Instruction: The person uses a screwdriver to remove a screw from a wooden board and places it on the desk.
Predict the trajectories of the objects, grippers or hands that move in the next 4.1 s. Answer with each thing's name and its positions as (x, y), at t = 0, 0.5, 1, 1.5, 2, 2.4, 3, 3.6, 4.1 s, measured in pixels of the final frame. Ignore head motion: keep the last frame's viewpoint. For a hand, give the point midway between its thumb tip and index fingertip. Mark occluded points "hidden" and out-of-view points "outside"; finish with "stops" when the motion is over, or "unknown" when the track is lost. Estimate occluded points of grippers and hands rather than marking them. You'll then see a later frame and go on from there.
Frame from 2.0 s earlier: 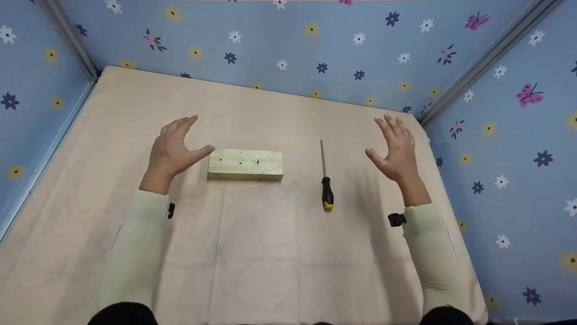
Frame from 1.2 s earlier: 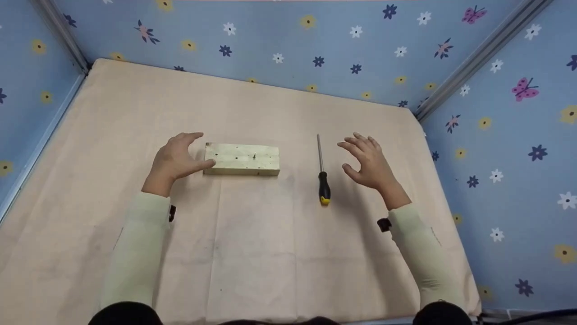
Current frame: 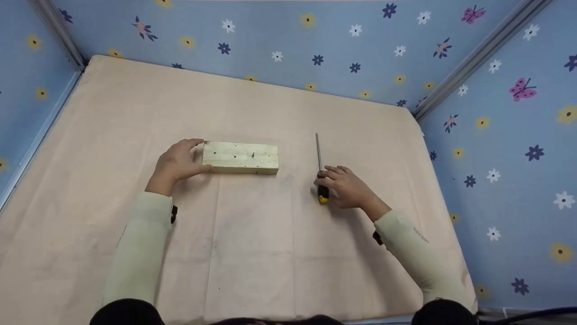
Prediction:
black and yellow screwdriver: (321, 171) (321, 171) (320, 172) (320, 170) (321, 161) (326, 148) (323, 129) (295, 126) (282, 131)
right hand: (316, 184) (315, 193) (313, 196) (312, 193) (312, 177) (318, 153) (320, 123) (302, 112) (289, 115)

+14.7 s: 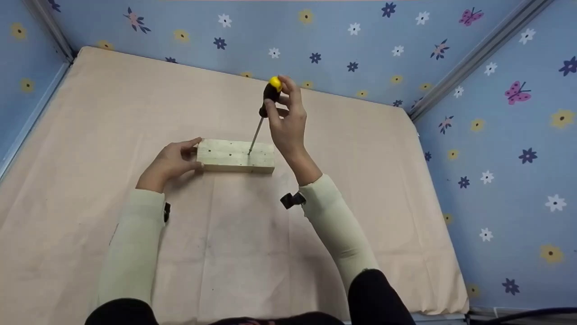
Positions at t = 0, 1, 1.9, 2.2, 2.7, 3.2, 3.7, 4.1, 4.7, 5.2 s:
black and yellow screwdriver: (263, 115) (269, 111) (279, 113) (283, 116) (295, 118) (306, 121) (313, 126) (318, 132) (322, 141) (324, 151)
right hand: (266, 84) (271, 76) (280, 72) (285, 75) (294, 77) (304, 80) (311, 86) (314, 94) (317, 105) (318, 117)

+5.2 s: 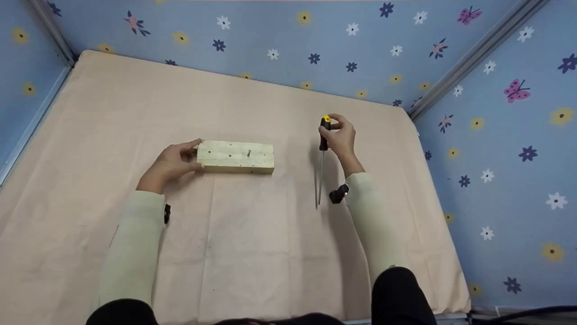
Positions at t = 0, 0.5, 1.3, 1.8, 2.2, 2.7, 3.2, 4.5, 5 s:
black and yellow screwdriver: (323, 151) (324, 159) (323, 167) stops
right hand: (317, 117) (317, 127) (316, 137) (315, 140) (316, 140) (317, 133) (305, 136) (266, 150) (264, 151)

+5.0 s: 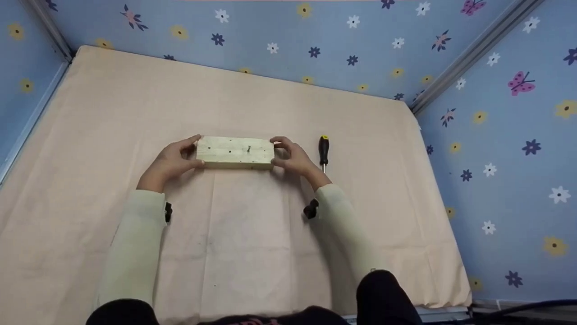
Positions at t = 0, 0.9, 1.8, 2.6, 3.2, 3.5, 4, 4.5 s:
small metal screw: (249, 149) hidden (250, 147) (251, 146) (251, 147) (250, 147) (248, 145) (240, 141)
left hand: (196, 145) (240, 136) (245, 143) (245, 144) (245, 144) (245, 143) (243, 140) (234, 137)

